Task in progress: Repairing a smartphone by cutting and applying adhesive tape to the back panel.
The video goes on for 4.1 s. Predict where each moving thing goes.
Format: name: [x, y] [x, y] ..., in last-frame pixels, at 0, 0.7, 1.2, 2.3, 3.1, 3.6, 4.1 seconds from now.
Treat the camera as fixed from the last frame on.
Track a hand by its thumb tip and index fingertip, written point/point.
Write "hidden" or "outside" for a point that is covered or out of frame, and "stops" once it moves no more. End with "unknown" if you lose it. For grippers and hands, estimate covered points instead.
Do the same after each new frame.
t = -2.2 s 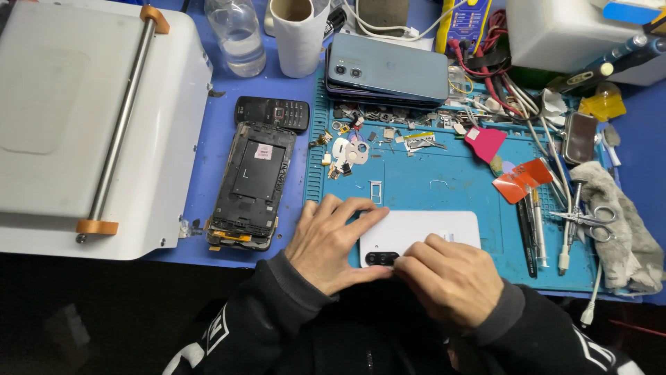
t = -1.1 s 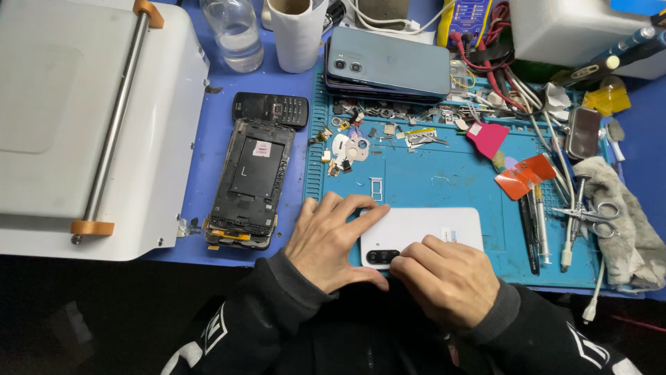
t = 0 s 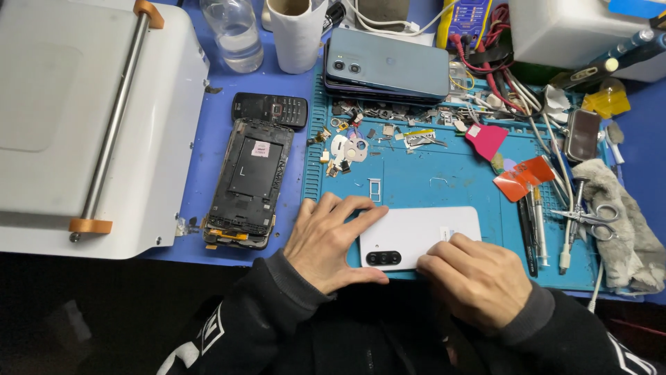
right hand: [438, 280]/[424, 260] [429, 287]/[413, 262] [446, 288]/[427, 262] [425, 283]/[410, 260] [444, 284]/[424, 259] [505, 279]/[487, 257] [478, 255]/[484, 244]

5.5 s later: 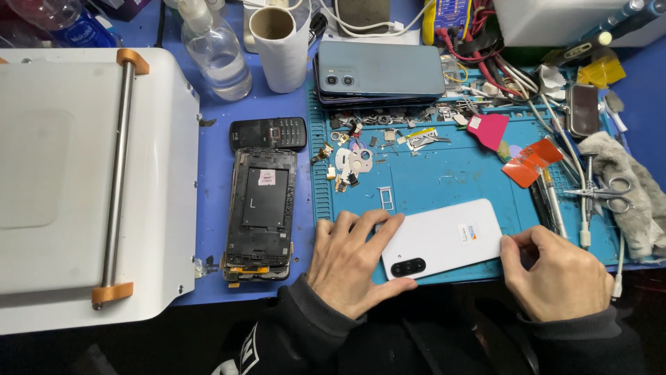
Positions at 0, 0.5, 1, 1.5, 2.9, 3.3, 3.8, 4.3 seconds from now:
left hand: [410, 290]/[394, 217] [411, 291]/[395, 218] [409, 292]/[394, 219] [409, 292]/[394, 220] [484, 269]/[462, 207] [485, 269]/[458, 216] [485, 272]/[456, 224] [482, 272]/[456, 227]
right hand: [506, 242]/[519, 248] [499, 223]/[511, 231] [494, 215]/[506, 221] [492, 206]/[503, 211] [495, 209]/[507, 214] [502, 226]/[512, 231] [506, 244]/[515, 245] [506, 245]/[518, 245]

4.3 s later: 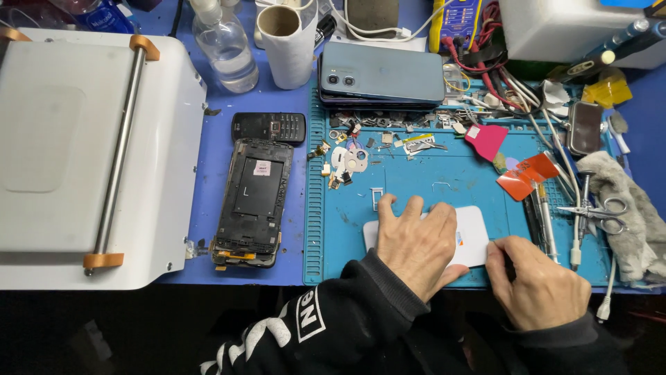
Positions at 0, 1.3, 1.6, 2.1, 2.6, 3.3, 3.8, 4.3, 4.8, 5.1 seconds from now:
white smartphone: [429, 240] [430, 246] [429, 248] [429, 250] [426, 252] [434, 248] [438, 247] [435, 249] [428, 254] [436, 252]
left hand: [463, 273]/[440, 226] [395, 289]/[389, 218] [393, 289]/[389, 214] [393, 287]/[390, 214] [393, 288]/[395, 215] [396, 288]/[396, 215] [398, 287]/[398, 214] [396, 291]/[397, 216] stops
right hand: [491, 250]/[503, 251] [481, 219]/[483, 207] [489, 223]/[478, 209] [468, 226]/[466, 218] [437, 234]/[431, 220] [459, 232]/[449, 219] [498, 228]/[484, 216] [470, 234]/[458, 218] [435, 235]/[425, 220] [471, 234]/[463, 221]

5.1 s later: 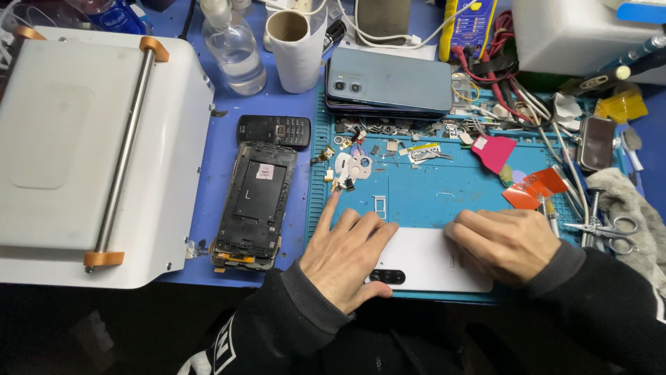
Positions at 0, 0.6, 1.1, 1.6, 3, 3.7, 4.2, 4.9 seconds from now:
right hand: [466, 243]/[458, 230] [480, 242]/[473, 230] [443, 242]/[430, 227] [489, 243]/[475, 229] [443, 246]/[433, 230] [455, 246]/[445, 228] [430, 247]/[414, 225] [480, 249]/[465, 227]

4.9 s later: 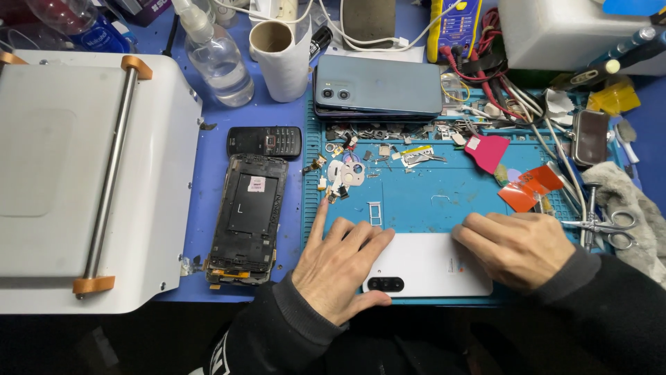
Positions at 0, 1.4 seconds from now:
right hand: [476, 250]/[460, 229] [495, 240]/[505, 227]

